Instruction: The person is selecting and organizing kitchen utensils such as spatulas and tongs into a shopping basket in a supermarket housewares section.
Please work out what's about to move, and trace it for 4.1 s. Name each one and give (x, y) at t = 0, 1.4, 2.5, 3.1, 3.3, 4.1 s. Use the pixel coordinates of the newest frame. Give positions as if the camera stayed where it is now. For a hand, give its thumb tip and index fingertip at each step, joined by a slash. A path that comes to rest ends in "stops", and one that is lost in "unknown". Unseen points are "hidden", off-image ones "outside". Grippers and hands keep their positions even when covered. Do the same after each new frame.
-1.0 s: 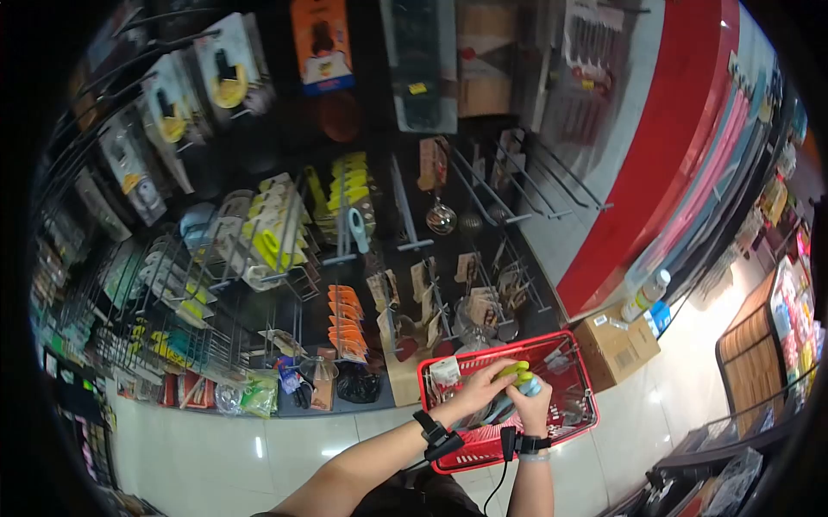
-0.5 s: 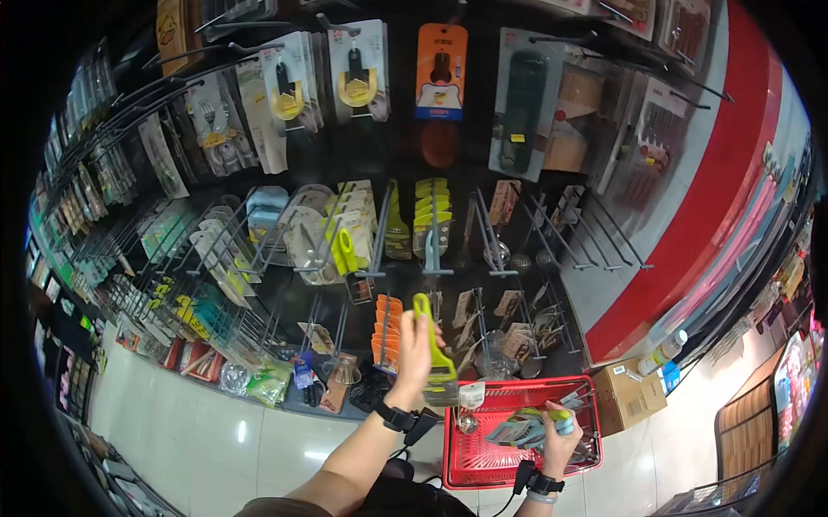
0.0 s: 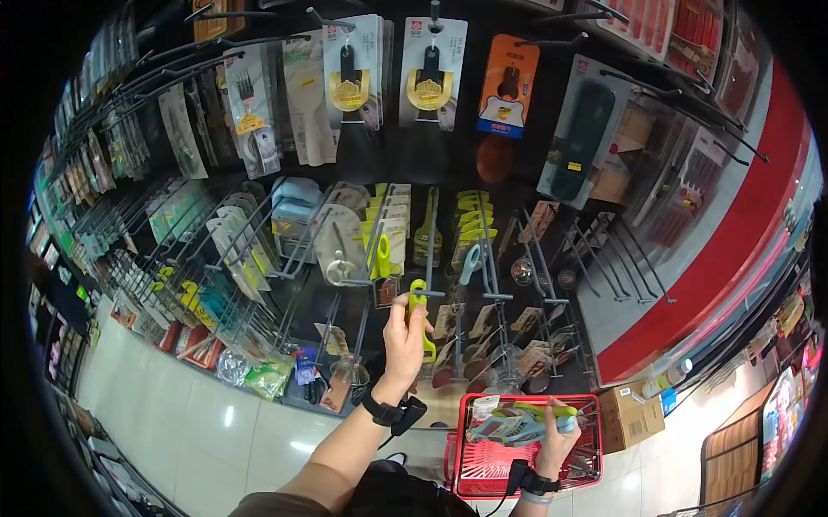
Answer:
green handled grater: (420, 326) (437, 240) stops
green handled grater: (541, 410) (517, 390) (431, 333) (426, 342) (434, 344) (431, 319)
bunch of light blue graters: (520, 425) (507, 414) (478, 418) (490, 413) (486, 414) (492, 421)
left hand: (421, 307)/(421, 300) (500, 355)/(507, 342) (443, 273)/(438, 276) (428, 300)/(443, 294) (429, 305)/(452, 307) (441, 276)/(427, 278)
right hand: (547, 409)/(552, 400) (513, 395)/(519, 391) (486, 395)/(490, 382) (502, 392)/(505, 384) (498, 392)/(499, 385) (505, 400)/(507, 390)

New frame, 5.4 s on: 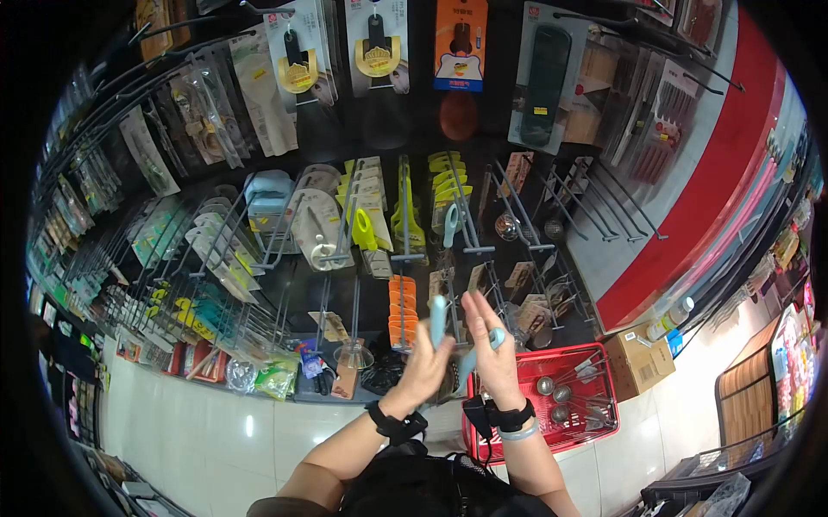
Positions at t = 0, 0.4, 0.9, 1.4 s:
light blue handled grater: (439, 331) (416, 305) (409, 248) (407, 227)
bunch of light blue graters: (471, 362) (475, 379) (477, 360) (462, 342)
left hand: (441, 330)/(435, 320) (415, 290)/(422, 293) (409, 237)/(413, 243) (442, 286)/(439, 276)
right hand: (484, 316)/(480, 296) (491, 328)/(493, 346) (490, 325)/(491, 330) (482, 304)/(478, 297)

